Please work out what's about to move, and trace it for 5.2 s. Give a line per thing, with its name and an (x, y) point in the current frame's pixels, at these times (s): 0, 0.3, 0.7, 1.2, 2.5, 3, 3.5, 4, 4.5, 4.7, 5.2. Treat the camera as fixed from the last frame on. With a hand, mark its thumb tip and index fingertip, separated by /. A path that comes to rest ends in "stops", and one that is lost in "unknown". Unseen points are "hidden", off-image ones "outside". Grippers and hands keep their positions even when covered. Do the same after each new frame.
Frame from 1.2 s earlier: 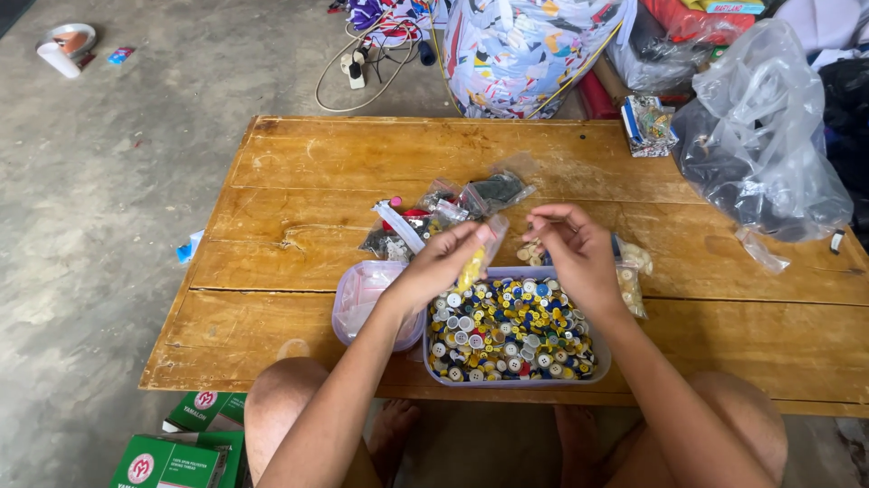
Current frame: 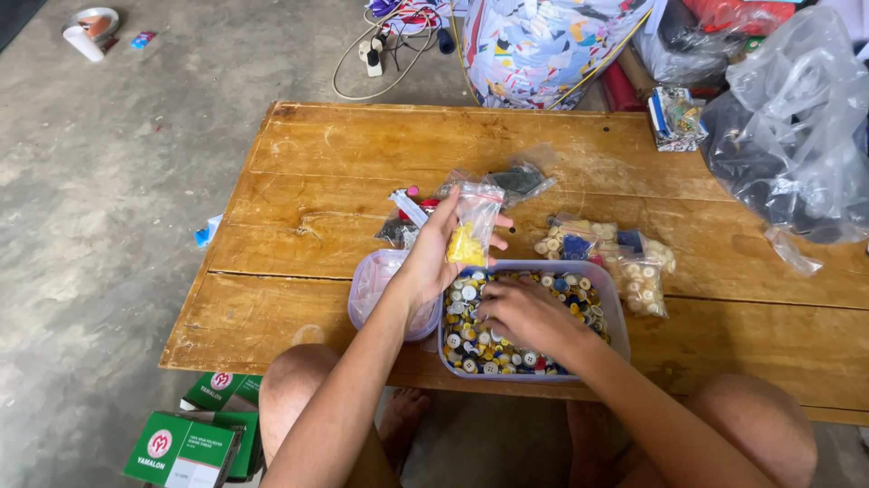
small clear zip bag of yellow buttons: (474, 225) (475, 226) (477, 229) (476, 227) (476, 227) (477, 228) (477, 227) (483, 237) (495, 249) (506, 249) (507, 246)
small yellow button: hidden hidden hidden hidden hidden hidden hidden (518, 263) (539, 230) (540, 227) hidden
left hand: (456, 184)/(502, 206) (462, 187)/(503, 206) (468, 189)/(507, 212) (467, 186)/(506, 213) (468, 190)/(501, 209) (473, 192)/(501, 212) (477, 193)/(498, 202) (496, 210)/(509, 211) (502, 215)/(521, 241) (517, 234)/(528, 245) (524, 245)/(534, 246)
right hand: (487, 325)/(479, 318) (498, 313)/(494, 313) (510, 320)/(505, 318) (496, 344)/(488, 334) (506, 328)/(508, 327) (502, 322)/(502, 316) (501, 317)/(502, 312) (530, 271)/(520, 263) (547, 239)/(539, 229) (545, 237)/(540, 225) (535, 245)/(527, 226)

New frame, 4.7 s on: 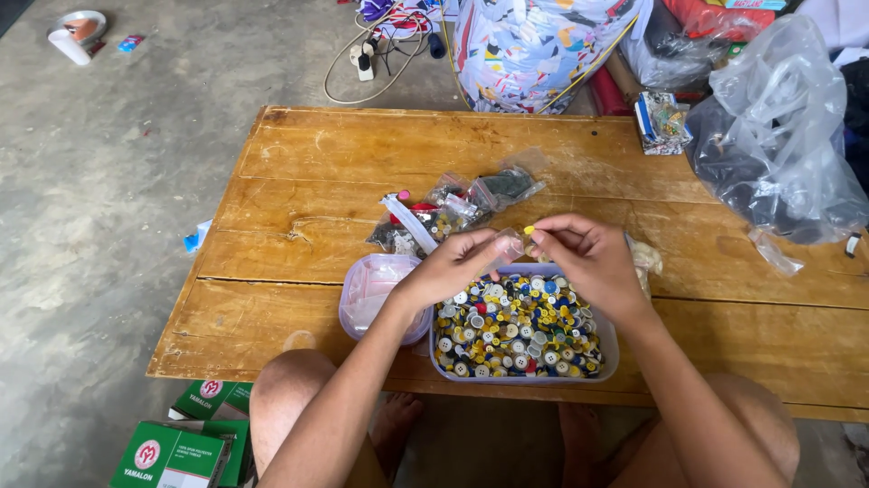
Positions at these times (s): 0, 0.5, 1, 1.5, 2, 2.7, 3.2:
small clear zip bag of yellow buttons: (497, 252) (497, 249) (496, 252) (469, 232) stops
left hand: (507, 238)/(518, 249) (514, 248)/(524, 250) (503, 229)/(519, 244) (461, 199)/(492, 231) (464, 197)/(494, 231) (465, 199)/(494, 224) (485, 220)/(491, 206)
right hand: (534, 241)/(530, 229) (524, 248)/(517, 230) (538, 235)/(527, 219) (514, 301)/(521, 292) (492, 308)/(485, 309) (491, 326)/(484, 320) (490, 323)/(487, 323)

